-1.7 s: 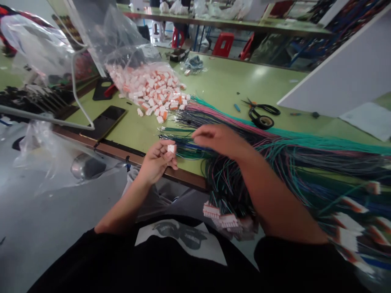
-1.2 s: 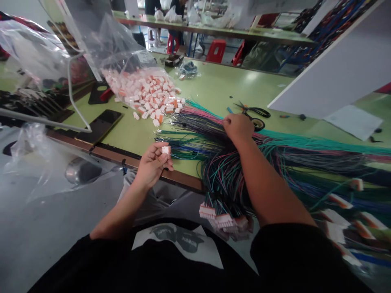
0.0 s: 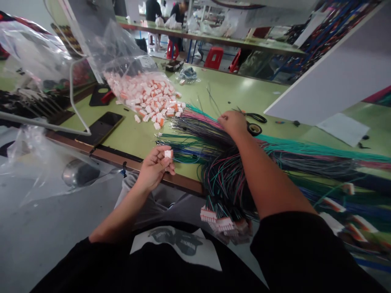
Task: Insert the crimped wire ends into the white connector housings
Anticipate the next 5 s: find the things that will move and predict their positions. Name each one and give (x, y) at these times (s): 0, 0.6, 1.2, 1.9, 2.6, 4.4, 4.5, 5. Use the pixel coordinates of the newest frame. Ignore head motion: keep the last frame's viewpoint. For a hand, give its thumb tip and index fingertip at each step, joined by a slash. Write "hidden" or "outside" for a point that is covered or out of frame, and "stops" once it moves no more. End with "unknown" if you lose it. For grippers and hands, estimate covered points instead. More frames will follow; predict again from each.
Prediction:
gray crimped wire: (221, 116) (216, 129) (220, 128) (182, 148) (179, 153) hidden hidden hidden
gray crimped wire: hidden hidden hidden hidden hidden (208, 124) (186, 142) (181, 152)
right hand: (219, 120)/(218, 121) (218, 137)/(214, 138) (224, 129)/(221, 132) (184, 148)/(182, 151) (184, 151)/(183, 157) (210, 126)/(205, 128) (190, 146)/(186, 143) (184, 153)/(183, 156)

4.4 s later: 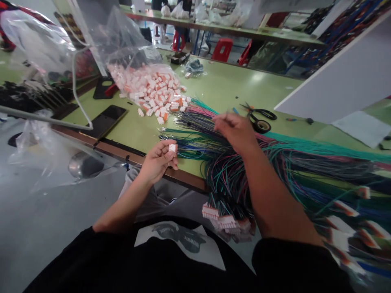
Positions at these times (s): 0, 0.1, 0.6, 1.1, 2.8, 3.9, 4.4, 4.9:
gray crimped wire: (214, 120) (190, 137) (185, 148) (185, 149) hidden hidden hidden hidden
right hand: (216, 121)/(210, 123) (195, 141)/(191, 139) (188, 148)/(186, 152) (190, 151)/(189, 155) unknown

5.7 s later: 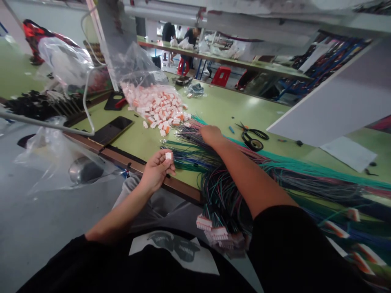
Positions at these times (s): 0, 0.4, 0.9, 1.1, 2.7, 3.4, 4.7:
white connector housing: (169, 155) (169, 156) (169, 155) (168, 155) hidden hidden (179, 148)
pink crimped wire: hidden (207, 130) (211, 130) (215, 134) (213, 134) (213, 137) (189, 149)
left hand: (175, 159)/(171, 153) (173, 159)/(171, 153) (174, 159)/(171, 153) (174, 158)/(171, 152) (208, 137)/(208, 138) (202, 135)/(206, 137) (183, 153)/(184, 143)
right hand: (202, 133)/(200, 135) (210, 130)/(209, 130) (212, 130)/(212, 134) (218, 132)/(216, 133) (213, 136)/(211, 137) (217, 140)/(215, 143) (192, 150)/(191, 153)

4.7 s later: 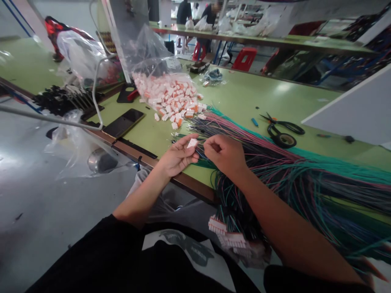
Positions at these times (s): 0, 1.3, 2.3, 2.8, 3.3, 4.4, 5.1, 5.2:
white connector housing: (192, 143) (193, 150) (180, 149) (181, 148) (182, 146) (183, 150) (186, 150) (187, 148)
pink crimped wire: hidden hidden (276, 143) (292, 137) (285, 121) (196, 148) (193, 148) hidden
left hand: (196, 149)/(198, 138) (202, 152)/(195, 146) (188, 153)/(181, 146) (189, 152)/(182, 146) (188, 150)/(184, 143) (191, 154)/(186, 146) (192, 155)/(189, 147) (193, 152)/(188, 143)
right hand: (206, 146)/(205, 149) (201, 150)/(201, 155) (278, 144)/(272, 144) (291, 133)/(292, 129) (295, 109)/(282, 106) (199, 147)/(198, 151) (194, 148)/(192, 151) (191, 154)/(187, 145)

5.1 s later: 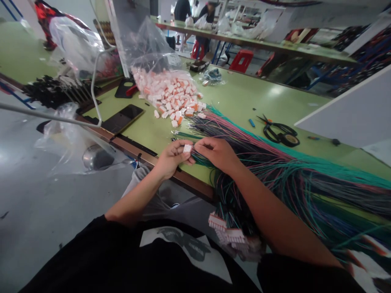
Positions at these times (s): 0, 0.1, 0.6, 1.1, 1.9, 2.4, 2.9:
white connector housing: (188, 148) (189, 146) (216, 116) (226, 114) (236, 113) (236, 112) (243, 112)
black tape roll: (290, 140) (290, 140) (290, 140) (290, 140) (289, 124) (248, 136) (249, 134)
left hand: (194, 153)/(190, 145) (195, 151)/(190, 141) (207, 122)/(207, 119) (226, 129)/(217, 140) (233, 128)/(238, 132) (230, 135)/(235, 130) (235, 133)/(236, 132)
right hand: (196, 147)/(193, 150) (192, 153)/(188, 143) (210, 135)/(208, 148) (220, 140)/(215, 142) (288, 128)/(285, 131) (250, 139)/(242, 140) (251, 139)/(244, 142)

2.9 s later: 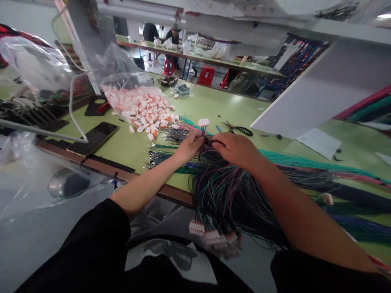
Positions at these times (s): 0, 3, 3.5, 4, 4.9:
black tape roll: (210, 141) (241, 143) stops
left hand: (201, 140)/(201, 139) (238, 221)/(229, 218) unknown
right hand: (214, 144)/(211, 146) (220, 134)/(218, 129) (179, 165)/(179, 168) (163, 175)/(160, 177) (176, 161)/(175, 166)

